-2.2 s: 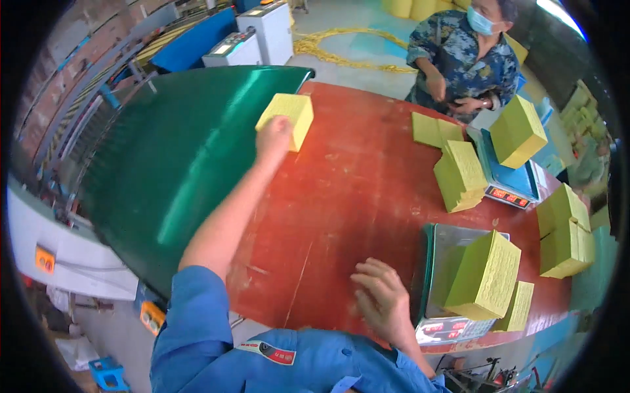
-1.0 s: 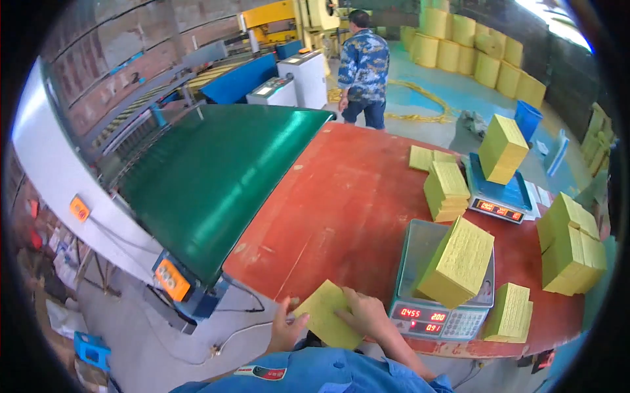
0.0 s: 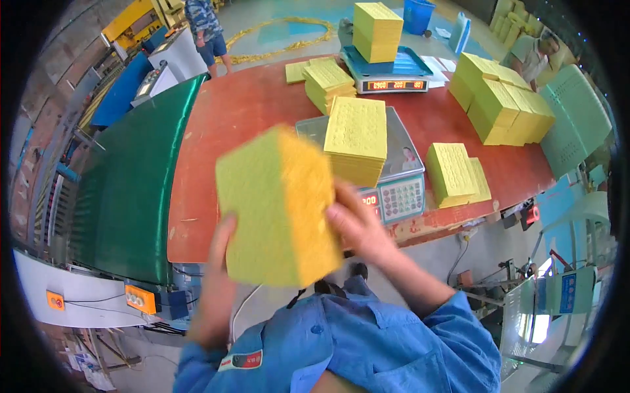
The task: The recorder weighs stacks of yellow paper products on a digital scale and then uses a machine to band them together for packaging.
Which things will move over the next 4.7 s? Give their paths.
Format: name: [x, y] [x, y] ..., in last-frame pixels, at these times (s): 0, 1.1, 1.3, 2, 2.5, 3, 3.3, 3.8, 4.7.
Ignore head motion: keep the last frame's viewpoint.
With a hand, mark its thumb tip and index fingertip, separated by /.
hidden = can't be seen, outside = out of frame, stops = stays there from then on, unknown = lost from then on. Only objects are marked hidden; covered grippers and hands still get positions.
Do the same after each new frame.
stack of yellow paper: [279, 206] [359, 109] [352, 107] [362, 101] stops
left hand: [234, 216]/[257, 200] [334, 81]/[340, 89] [321, 78]/[333, 86] [318, 110]/[338, 105] [325, 179]/[329, 171] [301, 256]/[314, 251] [349, 271]/[360, 267] [355, 236]/[361, 229] [349, 107]/[352, 96]
right hand: [330, 206]/[325, 183] [389, 118]/[378, 117] [386, 121]/[376, 120] [385, 108]/[368, 109] [404, 201]/[397, 188] [388, 252]/[378, 245] [417, 260]/[408, 256] [430, 251]/[421, 247] [408, 156]/[400, 151]

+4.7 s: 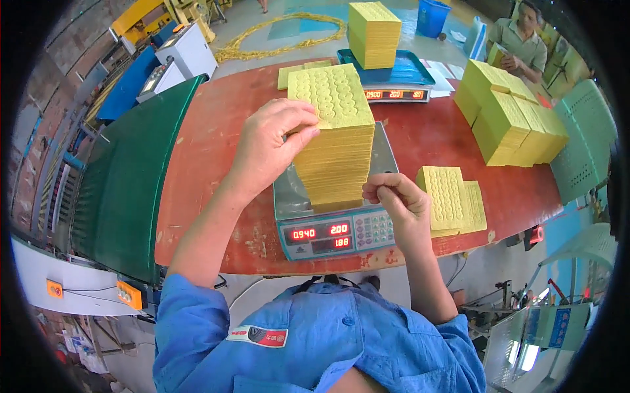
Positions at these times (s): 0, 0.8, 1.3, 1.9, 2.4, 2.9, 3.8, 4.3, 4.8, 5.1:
thin bunch of yellow sheets: [332, 95] [324, 93] [380, 193] [463, 232] [471, 206] [452, 206] [465, 196] [471, 206] stops
left hand: [310, 133]/[314, 121] [303, 131]/[305, 123] [368, 250]/[366, 225] [453, 243]/[453, 248] [459, 259]/[461, 239] [467, 255]/[475, 239] [469, 238]/[466, 223] [461, 257]/[465, 249] [474, 239]/[476, 235] [467, 230]/[469, 226]
right hand: [381, 190]/[372, 184] [403, 200]/[390, 195] [423, 219]/[413, 196] [489, 242]/[485, 239] [497, 213]/[493, 210] [476, 208]/[474, 206] [478, 212]/[479, 208] [487, 209]/[488, 200] [482, 242]/[483, 237] [478, 245]/[479, 240]

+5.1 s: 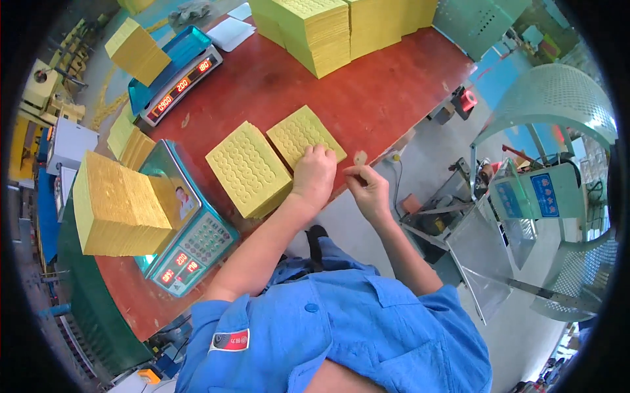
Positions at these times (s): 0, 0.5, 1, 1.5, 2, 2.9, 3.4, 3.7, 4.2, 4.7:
few embossed yellow sheets: hidden [303, 136] [308, 143] [284, 153] [73, 184] [100, 175] [99, 177] [98, 176] [102, 179] [102, 179]
left hand: [326, 167]/[326, 162] [327, 167]/[325, 163] [341, 182]/[337, 177] [252, 204]/[251, 196] [59, 226]/[68, 231] [83, 203]/[89, 213] [84, 206]/[91, 217] [83, 205]/[89, 215] [95, 276]/[107, 286] [107, 306]/[119, 313]
right hand: [349, 177]/[348, 172] [348, 173]/[346, 168] [356, 156]/[348, 158] [325, 181]/[315, 170] [87, 192]/[77, 172] [108, 182]/[100, 170] [106, 189]/[105, 179] [109, 198]/[103, 182] [137, 235]/[131, 233] [146, 246]/[141, 246]

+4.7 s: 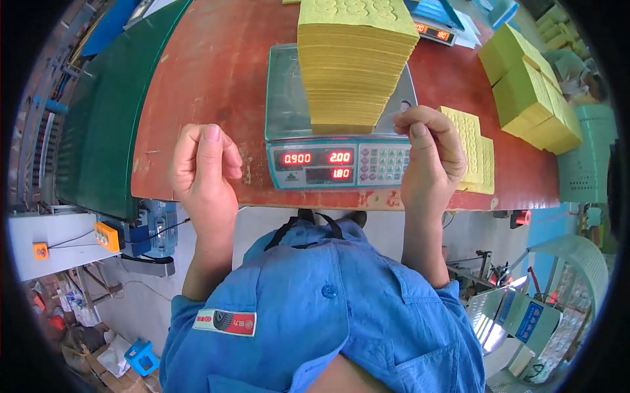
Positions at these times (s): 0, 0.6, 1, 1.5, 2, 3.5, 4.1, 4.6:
stack of yellow paper: [356, 44] [356, 44] [350, 32] [362, 66] [420, 69] [509, 83] stops
stack of yellow paper: [346, 103] [346, 103] [339, 102] [341, 136] [417, 129] [492, 108] stops
few embossed yellow sheets: [354, 14] [354, 14] [351, 6] [364, 40] [401, 37] [522, 71] [522, 71] hidden
short stack of yellow paper: [467, 142] [467, 142] [467, 142] [467, 142] [467, 142] [467, 142] [453, 144] [461, 146]
left hand: [211, 125]/[223, 151] [246, 5]/[266, 14] [326, 1]/[336, 16] [330, 36]/[344, 50] [375, 37]/[392, 53] [513, 76]/[491, 65] [435, 150]/[420, 124] [446, 157]/[424, 125]
right hand: [415, 125]/[413, 119] [400, 69]/[393, 62] [387, 75]/[376, 64] [391, 150]/[389, 137] [433, 152]/[415, 141] [494, 145]/[488, 136] [480, 172]/[484, 154] [490, 163]/[495, 147]

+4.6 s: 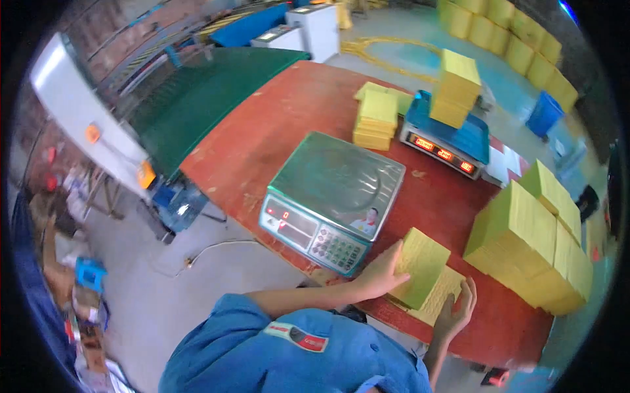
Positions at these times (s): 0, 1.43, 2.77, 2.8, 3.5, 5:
left hand: [403, 273]/[396, 239] [320, 376]/[326, 374] outside outside outside [341, 391]/[347, 387]
right hand: [450, 297]/[460, 283] outside outside outside outside outside

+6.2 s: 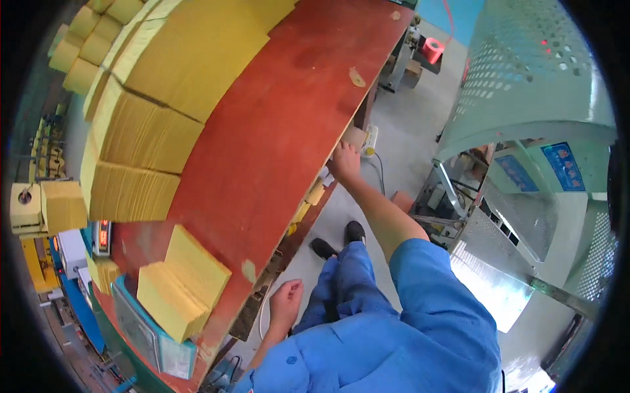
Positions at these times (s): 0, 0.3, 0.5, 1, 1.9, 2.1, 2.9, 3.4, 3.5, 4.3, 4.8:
white paper sheet: [329, 162] [329, 162] [329, 162] [329, 162] [326, 153] [333, 151] [328, 148] [339, 145] [341, 151] [137, 353] [59, 277]
white paper sheet: hidden hidden hidden hidden hidden hidden [325, 145] [338, 152] [342, 158] [313, 202] [232, 204]
left hand: [303, 286]/[301, 280] [306, 282]/[305, 278] [308, 274]/[307, 269] [326, 197]/[326, 198] [312, 147]/[310, 148] [318, 147]/[316, 144] [312, 144]/[312, 145] [336, 171]/[337, 167] [343, 183]/[345, 178] [215, 299]/[176, 254] [70, 275]/[54, 245]
right hand: [330, 159]/[338, 145] [328, 147]/[331, 138] [331, 146]/[334, 141] [340, 146]/[341, 144] [330, 159]/[324, 147] [338, 152]/[336, 138] [330, 159]/[326, 148] [335, 162]/[333, 156] [345, 168]/[341, 163] [346, 175]/[334, 186] [239, 186]/[234, 182]

